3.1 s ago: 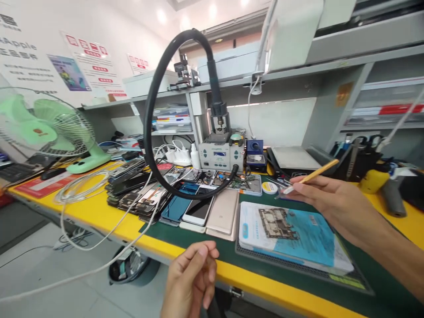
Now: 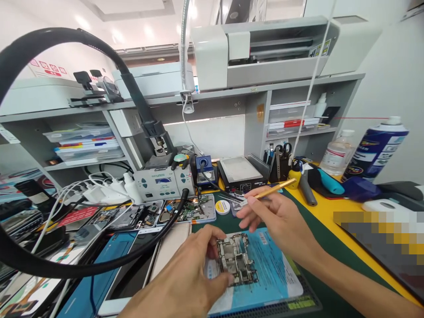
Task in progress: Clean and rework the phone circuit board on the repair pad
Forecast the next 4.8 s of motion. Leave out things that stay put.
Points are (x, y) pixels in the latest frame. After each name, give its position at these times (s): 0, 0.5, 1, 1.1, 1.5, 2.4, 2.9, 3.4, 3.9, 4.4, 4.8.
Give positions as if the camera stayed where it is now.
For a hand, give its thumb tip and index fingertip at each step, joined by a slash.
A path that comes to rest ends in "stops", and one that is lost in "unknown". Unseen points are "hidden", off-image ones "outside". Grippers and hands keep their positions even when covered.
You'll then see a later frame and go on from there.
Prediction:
phone circuit board: (237, 260) (220, 222) (237, 233) (233, 240) (233, 250) (228, 249) stops
gold-handled craft knife: (268, 192) (270, 196) (267, 206) (263, 210) (256, 219) (258, 220) (274, 190) (255, 217) stops
left hand: (225, 273)/(224, 245) (215, 227)/(203, 227) (225, 257)/(215, 216) (225, 263)/(221, 222) (227, 247)/(226, 258) (219, 275)/(226, 220) (216, 266)/(224, 226) (216, 267)/(228, 228) (217, 264)/(228, 227) stops
right hand: (245, 193)/(245, 199) (241, 200)/(241, 201) (237, 220)/(238, 212) (236, 226)/(235, 218) (229, 236)/(229, 227) (232, 228)/(229, 219) (250, 193)/(242, 199) (235, 235)/(240, 243) (234, 231)/(242, 243) (234, 230)/(239, 240) (234, 231)/(239, 240)

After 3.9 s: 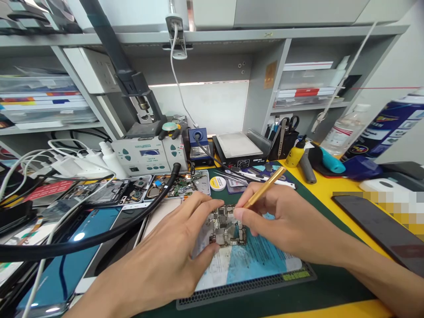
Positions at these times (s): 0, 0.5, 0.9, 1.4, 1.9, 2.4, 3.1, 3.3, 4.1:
right hand: (234, 209)/(242, 221) (234, 207)/(239, 218) (235, 208)/(238, 218) (231, 211)/(235, 216) stops

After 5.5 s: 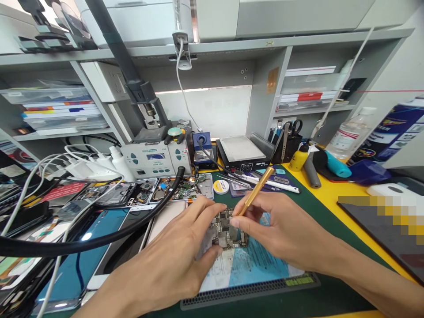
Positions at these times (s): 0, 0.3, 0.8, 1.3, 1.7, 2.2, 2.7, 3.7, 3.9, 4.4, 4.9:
left hand: (215, 245)/(230, 210) (214, 246)/(228, 212) (216, 246)/(230, 212) (216, 245)/(230, 210) (216, 246)/(229, 211) (216, 245)/(228, 207) (218, 247)/(222, 212) (220, 235)/(224, 210) (223, 228)/(227, 227) (235, 232)/(236, 235) (236, 227)/(229, 239)
right hand: (235, 217)/(234, 223) (234, 216)/(234, 220) (232, 216)/(238, 224) (232, 215)/(235, 224) (232, 217)/(237, 226) (235, 209)/(242, 219) (234, 209)/(240, 215) (234, 210)/(241, 213) (233, 209)/(241, 213) (232, 208)/(240, 212) (236, 206)/(240, 208)

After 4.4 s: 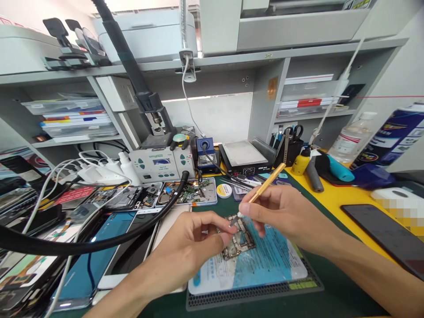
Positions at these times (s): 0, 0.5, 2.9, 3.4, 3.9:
gold-handled craft knife: (261, 191) (262, 190) (265, 183) (266, 186) (264, 189)
left hand: (238, 234)/(239, 237) (238, 229)/(233, 240) outside (211, 294)/(208, 258) (228, 253)/(226, 219)
right hand: (235, 210)/(242, 215) (239, 209)/(243, 211) (245, 193)/(249, 207) (239, 203)/(245, 209) (238, 209)/(241, 215)

